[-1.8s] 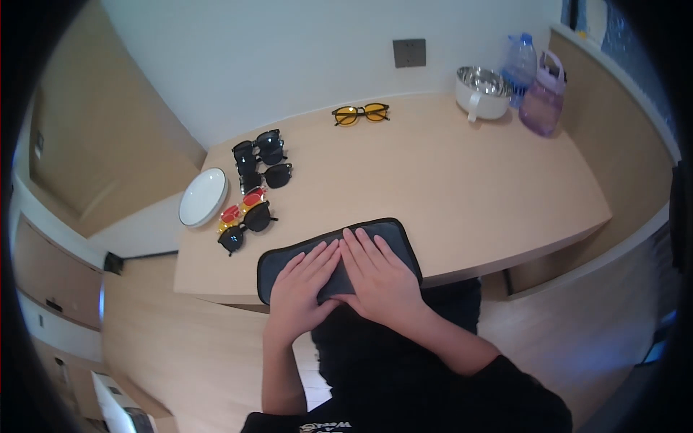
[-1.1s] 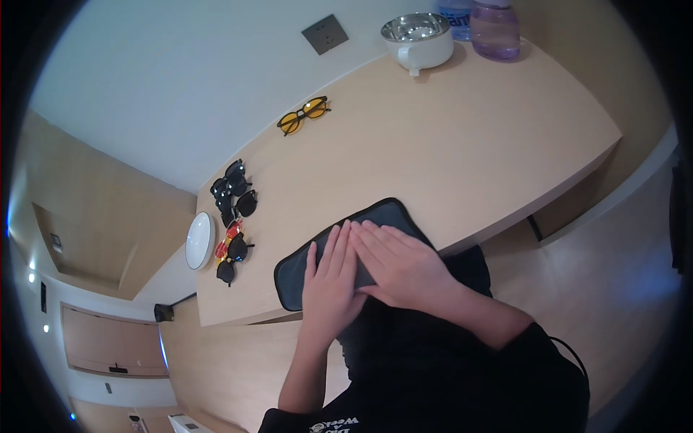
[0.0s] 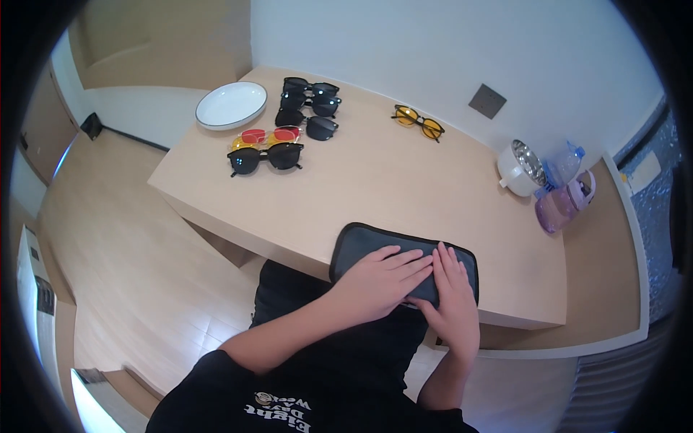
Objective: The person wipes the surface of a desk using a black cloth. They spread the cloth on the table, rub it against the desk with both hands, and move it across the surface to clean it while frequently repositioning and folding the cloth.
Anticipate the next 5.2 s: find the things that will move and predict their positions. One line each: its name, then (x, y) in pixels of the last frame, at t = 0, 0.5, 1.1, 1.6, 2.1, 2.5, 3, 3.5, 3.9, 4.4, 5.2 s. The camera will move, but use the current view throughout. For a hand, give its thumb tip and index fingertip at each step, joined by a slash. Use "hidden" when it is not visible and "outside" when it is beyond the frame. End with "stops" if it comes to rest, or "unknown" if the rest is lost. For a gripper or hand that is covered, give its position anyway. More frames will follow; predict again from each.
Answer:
dark gray cloth with black trim: (403, 274) (361, 261) (399, 271) (389, 278) (377, 277) (380, 259) (381, 248) (386, 225) (385, 225) (388, 241) (380, 261)
left hand: (409, 296)/(430, 265) (357, 284)/(385, 251) (404, 298)/(430, 262) (388, 304)/(417, 274) (373, 292)/(404, 264) (386, 267)/(407, 237) (398, 245)/(413, 217) (403, 216)/(415, 193) (397, 226)/(409, 199) (387, 256)/(399, 225) (373, 285)/(390, 256)
right hand: (412, 298)/(437, 252) (361, 282)/(392, 236) (398, 294)/(437, 254) (390, 301)/(426, 267) (382, 290)/(412, 256) (389, 268)/(417, 233) (403, 243)/(420, 213) (403, 214)/(418, 187) (401, 228)/(416, 198) (395, 269)/(409, 235) (386, 287)/(404, 253)

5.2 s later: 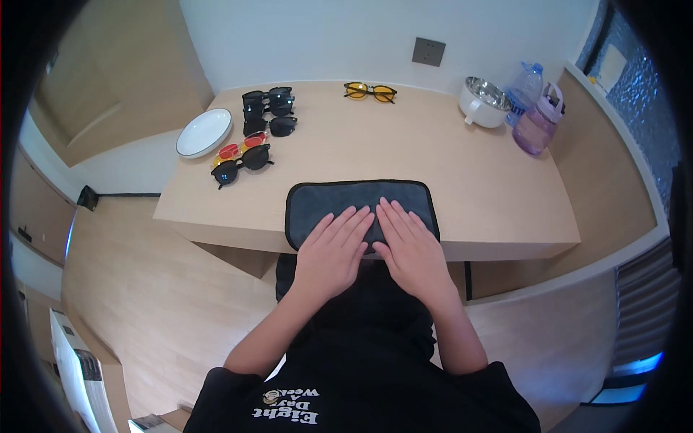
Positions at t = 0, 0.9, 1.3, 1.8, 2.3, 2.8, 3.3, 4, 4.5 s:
dark gray cloth with black trim: (363, 221) (362, 194) (364, 207) (362, 227) (362, 203) (359, 193) (361, 218) (357, 220) (359, 195)
left hand: (364, 244)/(370, 214) (369, 198)/(371, 169) (371, 233)/(373, 196) (365, 254)/(374, 222) (370, 197)/(376, 172) (367, 192)/(371, 166) (364, 235)/(374, 206) (369, 211)/(373, 183) (373, 184)/(374, 160)
right hand: (377, 244)/(383, 208) (374, 202)/(380, 170) (381, 230)/(386, 195) (376, 270)/(387, 233) (365, 221)/(381, 185) (369, 213)/(377, 178) (369, 270)/(381, 226) (358, 234)/(378, 194) (361, 201)/(379, 166)

